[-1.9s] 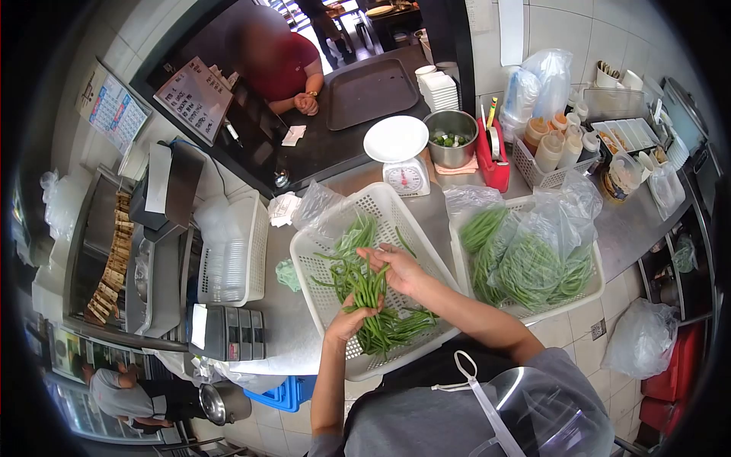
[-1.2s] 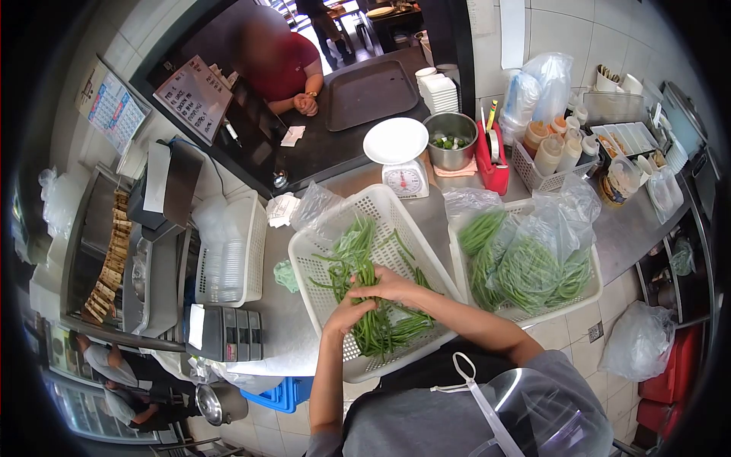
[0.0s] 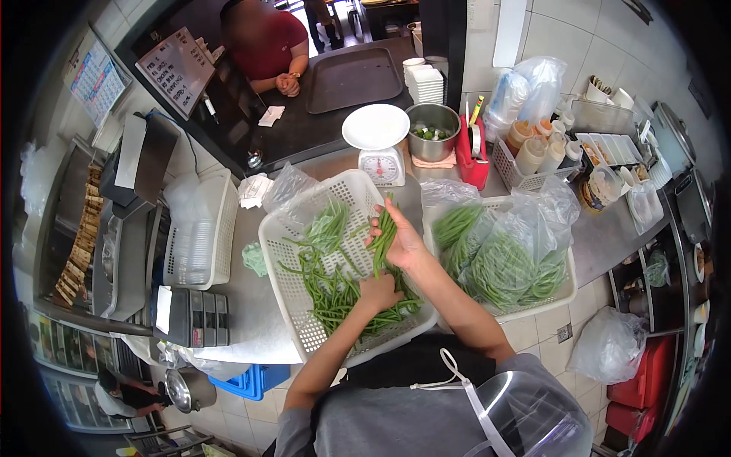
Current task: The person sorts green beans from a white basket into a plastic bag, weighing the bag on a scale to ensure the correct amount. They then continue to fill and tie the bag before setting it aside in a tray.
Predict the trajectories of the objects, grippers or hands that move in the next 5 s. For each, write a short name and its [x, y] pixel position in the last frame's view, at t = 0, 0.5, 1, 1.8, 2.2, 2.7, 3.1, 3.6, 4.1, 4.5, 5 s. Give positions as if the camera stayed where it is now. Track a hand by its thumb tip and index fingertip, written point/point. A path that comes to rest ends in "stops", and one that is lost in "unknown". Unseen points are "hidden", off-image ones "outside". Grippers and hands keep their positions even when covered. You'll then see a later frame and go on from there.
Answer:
bunch of green beans: [383, 234] [383, 239] [372, 261] [362, 270] [358, 278] [360, 263] [357, 256] [363, 251] [401, 236] [386, 250] [386, 250]
left hand: [411, 297]/[386, 284] [396, 290]/[387, 286] [349, 287]/[354, 285] [323, 265]/[334, 263] [341, 249]/[341, 236] [321, 265]/[329, 253] [327, 271]/[335, 256] [332, 264]/[341, 249] [369, 279]/[348, 265] [382, 319]/[358, 289] [358, 304]/[353, 293]
right hand: [390, 200]/[378, 210] [376, 209]/[372, 213] [355, 247]/[357, 253] [350, 261]/[346, 265] [354, 250]/[338, 259] [353, 240]/[353, 241] [339, 242]/[344, 233] [352, 233]/[357, 229] [397, 212]/[399, 213] [378, 230]/[380, 229] [377, 231]/[379, 230]

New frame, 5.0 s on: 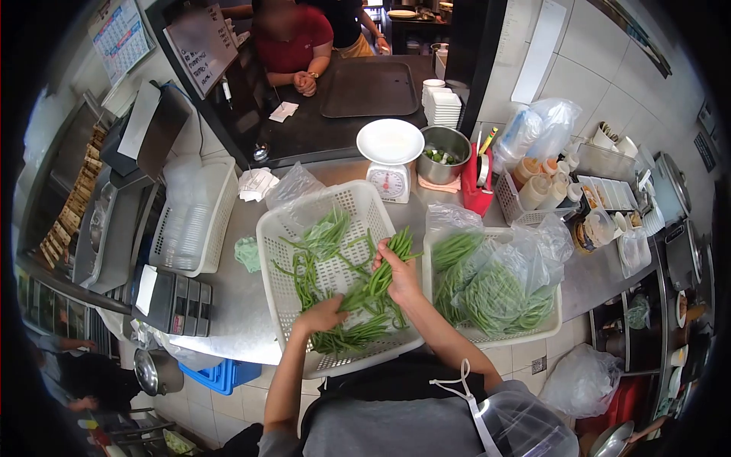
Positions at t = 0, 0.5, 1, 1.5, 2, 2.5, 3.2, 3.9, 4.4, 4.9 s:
clear plastic bag of green beans: [313, 216] [313, 216] [313, 216] [313, 216] [313, 216] [313, 216] [312, 223] [313, 261] [332, 259] [326, 258]
bunch of green beans: [387, 265] [387, 276] [356, 281] [360, 264] [357, 266] [368, 281] [361, 280] [300, 239] hidden hidden
left hand: [348, 314]/[344, 302] [302, 302]/[305, 293] [348, 313]/[342, 293] [317, 273]/[339, 261] [317, 279]/[333, 264] [270, 196]/[254, 187] [294, 233]/[283, 209] [311, 259]/[304, 217] [327, 273]/[332, 227] [315, 254]/[326, 205]
right hand: [381, 245]/[383, 245] [378, 254]/[375, 256] [339, 283]/[342, 276] [356, 238]/[356, 242] [344, 257]/[346, 245] [361, 263]/[361, 260] [353, 265]/[352, 264] [304, 245]/[297, 227] [336, 267]/[327, 262] [319, 249]/[315, 247]

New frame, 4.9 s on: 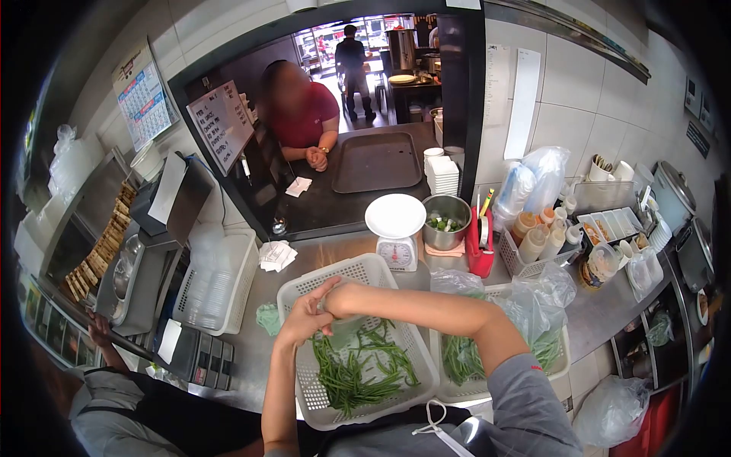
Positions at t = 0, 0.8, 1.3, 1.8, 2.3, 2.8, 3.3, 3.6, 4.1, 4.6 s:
clear plastic bag of green beans: [340, 323] [328, 307] stops
bunch of green beans: hidden hidden hidden [383, 386] [377, 377] [374, 359] [381, 317] [368, 343] [395, 343] [394, 352]
left hand: [330, 320]/[338, 279] [311, 289]/[309, 277] [388, 348]/[380, 321] [367, 388]/[368, 378] [366, 387]/[365, 369] [384, 383]/[376, 370] [353, 360]/[352, 347] [345, 349]/[357, 341] [345, 392]/[355, 362] [350, 384]/[350, 372]
right hand: [334, 316]/[331, 314] [360, 300]/[354, 294] [357, 335]/[318, 298] [376, 339]/[359, 312] [434, 368]/[408, 358] [359, 369]/[353, 366] [371, 312]/[361, 309] [346, 338]/[344, 332] [390, 326]/[385, 329] [384, 338]/[378, 338]

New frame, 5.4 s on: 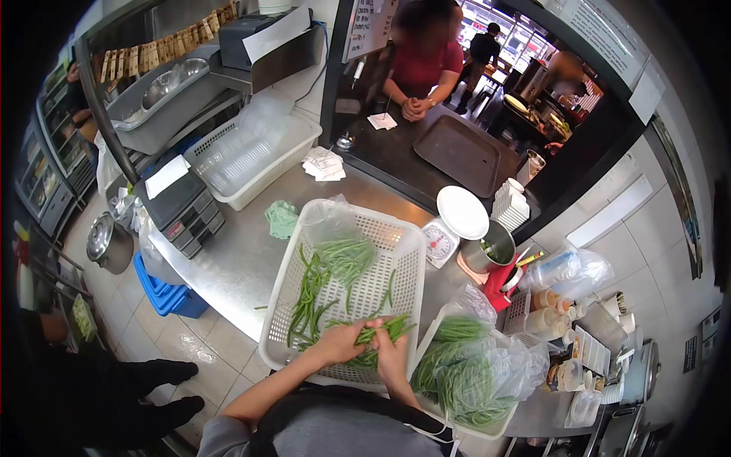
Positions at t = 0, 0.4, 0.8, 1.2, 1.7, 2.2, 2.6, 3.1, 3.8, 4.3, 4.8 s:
clear plastic bag of green beans: [340, 247] [340, 247] [340, 247] [340, 247] [340, 247] [340, 247] [340, 247] [340, 247] [372, 254] [382, 277] [366, 285]
bunch of green beans: [383, 331] [396, 329] [368, 329] [372, 329] [379, 307] [386, 307] [388, 307] [400, 316] [389, 331] [402, 311] [443, 290]
left hand: [363, 345]/[363, 327] [367, 319]/[365, 317] [374, 309]/[365, 306] [355, 294]/[367, 295] [337, 292]/[363, 291] [350, 296]/[361, 294] [348, 296]/[361, 295] [328, 234]/[310, 221] [357, 237]/[364, 230] [363, 279]/[363, 276] [341, 293]/[356, 256]
right hand: [378, 324]/[377, 323] [392, 314]/[386, 313] [376, 317]/[366, 309] [376, 311]/[375, 301] [384, 292]/[384, 280] [393, 291]/[395, 282] [393, 294]/[393, 282] [410, 303]/[407, 292] [389, 315]/[384, 313] [379, 318]/[390, 285] [418, 289]/[426, 276]

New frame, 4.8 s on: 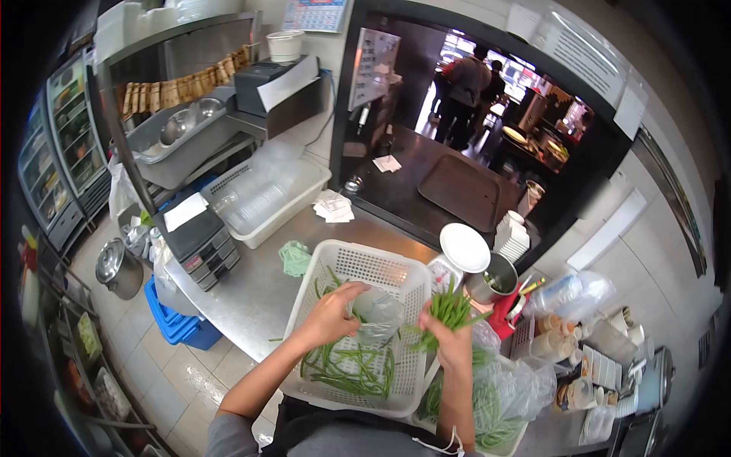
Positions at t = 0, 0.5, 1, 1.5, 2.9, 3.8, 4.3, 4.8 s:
clear plastic bag of green beans: [376, 316] [373, 320] [366, 322] [371, 319] [383, 333] [461, 251] [469, 249] [470, 250]
bunch of green beans: [445, 316] [394, 295] [373, 295] [405, 285] [376, 320] hidden hidden hidden
left hand: [353, 322]/[366, 290] [355, 333]/[367, 293] [351, 307]/[356, 283] [346, 306]/[352, 292] [365, 328]/[384, 300] [324, 316]/[328, 302] [328, 322]/[334, 313] [328, 325]/[333, 317]
right hand: [423, 317]/[429, 305] [383, 301]/[390, 283] [363, 302]/[370, 284] [388, 281]/[394, 270] [383, 325]/[381, 309] [503, 248]/[486, 238] [499, 252]/[490, 247] [499, 252]/[504, 255]

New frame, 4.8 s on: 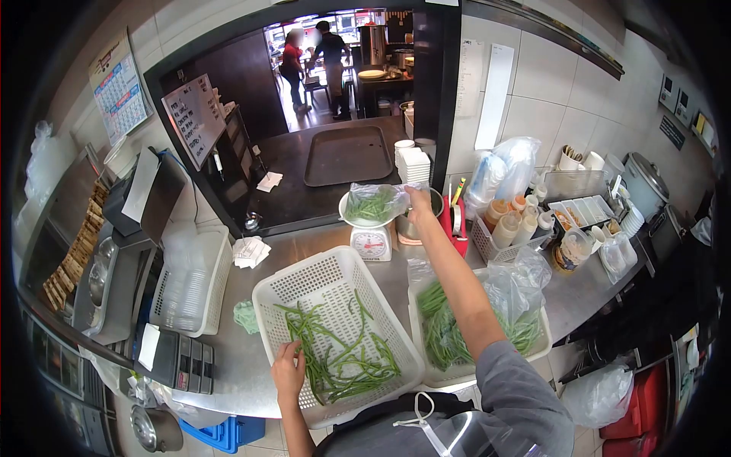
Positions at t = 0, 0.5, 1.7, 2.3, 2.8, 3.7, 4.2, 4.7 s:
a few green beans: hidden hidden hidden hidden hidden [451, 195] [349, 314] [349, 314]
right hand: [403, 186]/[411, 184] [416, 190]/[413, 190] [419, 193]/[421, 191] [417, 203]/[424, 206] [397, 199]/[403, 203] [461, 174]/[453, 178] [338, 226]/[350, 191] [402, 175]/[400, 179]

